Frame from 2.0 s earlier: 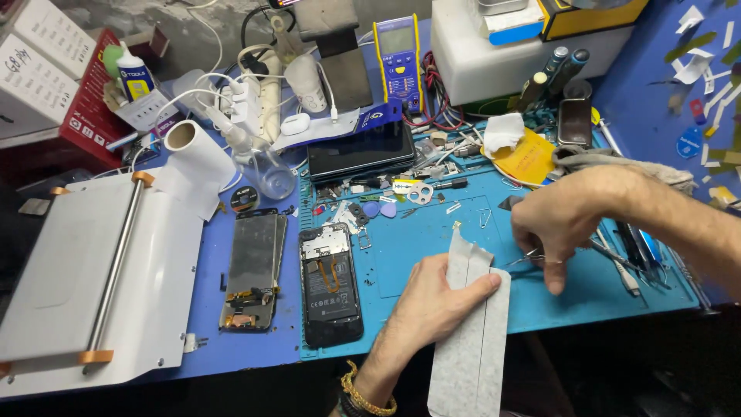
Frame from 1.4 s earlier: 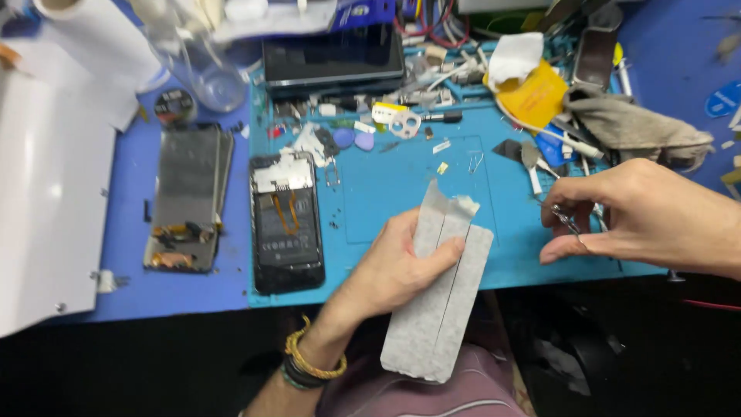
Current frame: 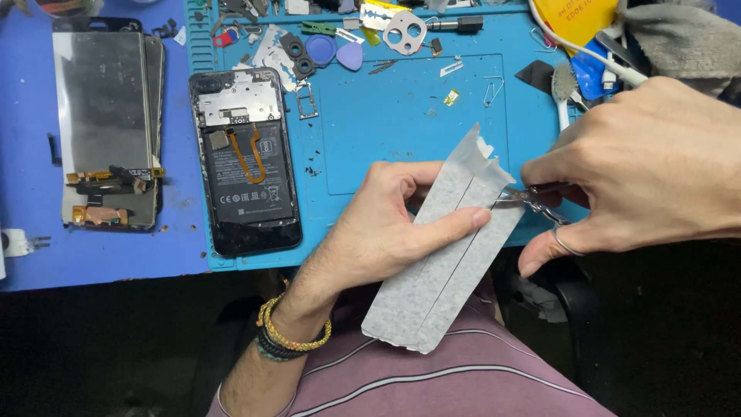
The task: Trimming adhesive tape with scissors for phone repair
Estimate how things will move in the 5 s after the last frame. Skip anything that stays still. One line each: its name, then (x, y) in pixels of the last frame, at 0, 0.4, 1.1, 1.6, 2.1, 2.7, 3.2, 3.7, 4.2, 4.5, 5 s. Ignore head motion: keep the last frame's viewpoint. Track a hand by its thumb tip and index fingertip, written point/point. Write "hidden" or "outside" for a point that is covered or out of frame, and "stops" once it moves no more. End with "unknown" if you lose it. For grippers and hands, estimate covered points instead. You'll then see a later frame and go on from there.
white tape-covered phone panel: (441, 258) (441, 257) (446, 255) (445, 255) (445, 254) (447, 249) (449, 249) stops
small metal scissors: (531, 199) (520, 199) (525, 194) (528, 188) (530, 179) (528, 180) (530, 174) (560, 201) (551, 194) (548, 194) (531, 191)
pointed white tape strip: (469, 147) (471, 148) (466, 140) (466, 142) (461, 135) (458, 137) (458, 133) (463, 138) (481, 152) (480, 156) (475, 149)
left hand: (485, 213)/(486, 209) (487, 214)/(490, 210) (487, 207)/(493, 194) (488, 207)/(495, 196) (485, 200)/(491, 189) (483, 200)/(487, 188) (485, 200)/(488, 182) (485, 199)/(485, 190) (490, 206)/(484, 208) stops
right hand: (522, 273)/(570, 194) (512, 267)/(570, 185) (507, 250)/(572, 175) (523, 251)/(580, 172) (528, 238)/(576, 168) (521, 248)/(584, 174) (517, 228)/(577, 165) (540, 276)/(623, 199) (534, 272)/(615, 194) (535, 271)/(607, 195) (507, 254)/(559, 182)

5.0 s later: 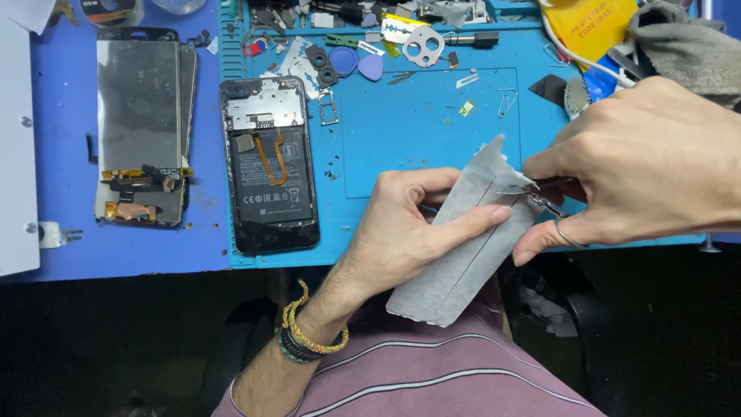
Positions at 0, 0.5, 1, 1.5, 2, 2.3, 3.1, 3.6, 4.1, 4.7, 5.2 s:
white tape-covered phone panel: (463, 247) (463, 246) (463, 248) (466, 242) (466, 244) (463, 245) (465, 248) (463, 248) (423, 230) (457, 249) (462, 249)
small metal scissors: (542, 199) (535, 185) (532, 186) (530, 185) (529, 182) (528, 177) (521, 184) (536, 181) (563, 208) (531, 181) (592, 177)
small white tape scrap: hidden hidden hidden hidden hidden hidden hidden (518, 158) (538, 189) hidden hidden
pointed white tape strip: (490, 156) (481, 151) (479, 148) (484, 152) (477, 153) (469, 148) (475, 160) (468, 145) (355, 125) (461, 115) (467, 123)
left hand: (502, 212)/(496, 211) (500, 210)/(499, 201) (500, 208)/(499, 194) (500, 204)/(500, 191) (499, 204)/(498, 197) (498, 203)/(499, 196) (498, 208)/(501, 202) (494, 204)/(497, 189) (400, 151)/(415, 151) (483, 161)/(477, 163) (495, 171)/(491, 165)
right hand: (517, 260)/(570, 191) (529, 254)/(596, 182) (522, 259)/(598, 181) (511, 261)/(584, 184) (520, 260)/(587, 179) (518, 238)/(584, 174) (512, 258)/(566, 183) (521, 253)/(596, 179) (555, 277)/(602, 206) (515, 240)/(550, 192) (576, 234)/(608, 171)

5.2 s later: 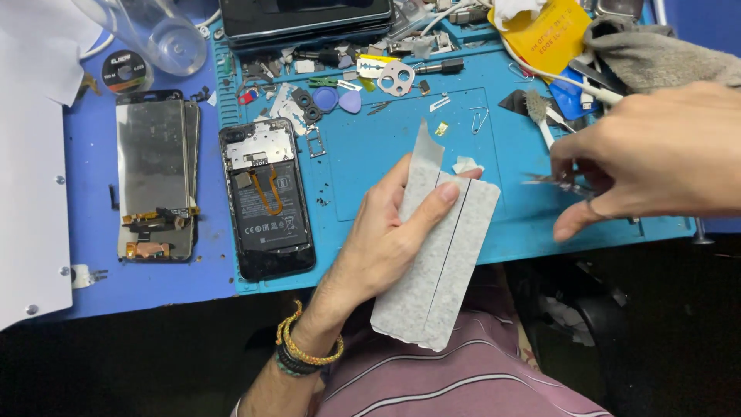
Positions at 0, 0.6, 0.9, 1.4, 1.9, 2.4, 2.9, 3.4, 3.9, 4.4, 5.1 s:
white tape-covered phone panel: (435, 261) (435, 270) (431, 268) (431, 269) (431, 276) (428, 275) (430, 277) (429, 272) (434, 272) (439, 268) (430, 274)
small metal scissors: (564, 182) (495, 198) (491, 195) (488, 201) (488, 201) (490, 199) (494, 198) (503, 205) (514, 215) (516, 211) (511, 210)
pointed white tape strip: (427, 146) (457, 162) (456, 162) (457, 169) (458, 177) (453, 182) (443, 177) (457, 178) (462, 174) (474, 183) (475, 198)
left hand: (454, 187)/(456, 181) (456, 208)/(463, 208) (456, 210)/(456, 220) (457, 219)/(470, 207) (459, 225)/(471, 212) (457, 224)/(470, 213) (459, 226)/(461, 231) (461, 225)/(465, 224) (457, 220)/(467, 209) (466, 230)/(473, 219) (466, 231)/(465, 236)
right hand: (554, 238)/(579, 175) (486, 267)/(534, 190) (482, 262)/(538, 189) (480, 268)/(537, 185) (485, 272)/(532, 189) (493, 269)/(539, 196) (494, 263)/(541, 198) (496, 274)/(507, 188) (510, 293)/(559, 208) (511, 289)/(560, 210) (496, 275)/(537, 194)

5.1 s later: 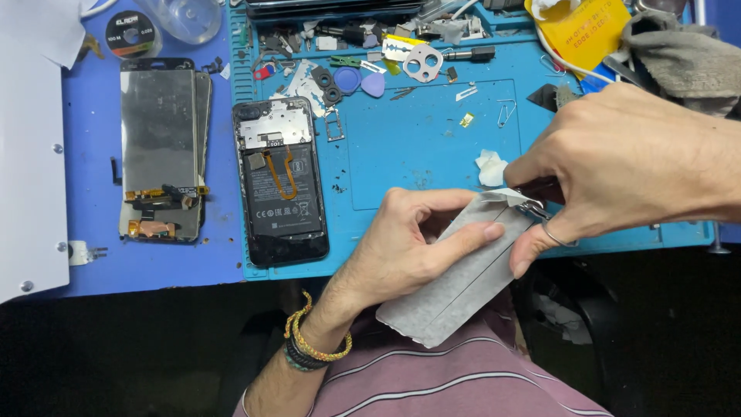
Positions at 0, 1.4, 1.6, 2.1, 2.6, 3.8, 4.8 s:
white tape-covered phone panel: (454, 272) (451, 278) (451, 279) (452, 279) (457, 276) (464, 291) (471, 291)
small metal scissors: (535, 210) (544, 198) (544, 199) (580, 185) (561, 181) (556, 128) (538, 180)
pointed white tape strip: (507, 196) (513, 196) (514, 198) (513, 190) (517, 203) (504, 160) hidden
left hand: (496, 230)/(492, 234) (504, 238)/(512, 226) (503, 237)/(511, 227) (499, 238)/(509, 227) (504, 248)/(509, 238) (509, 277)/(501, 277) (513, 274)/(513, 270)
right hand: (515, 276)/(563, 195) (541, 262)/(602, 193) (540, 256)/(605, 192) (574, 247)/(585, 179) (531, 226)/(492, 202) (513, 161)/(499, 154) (505, 187)/(504, 160)

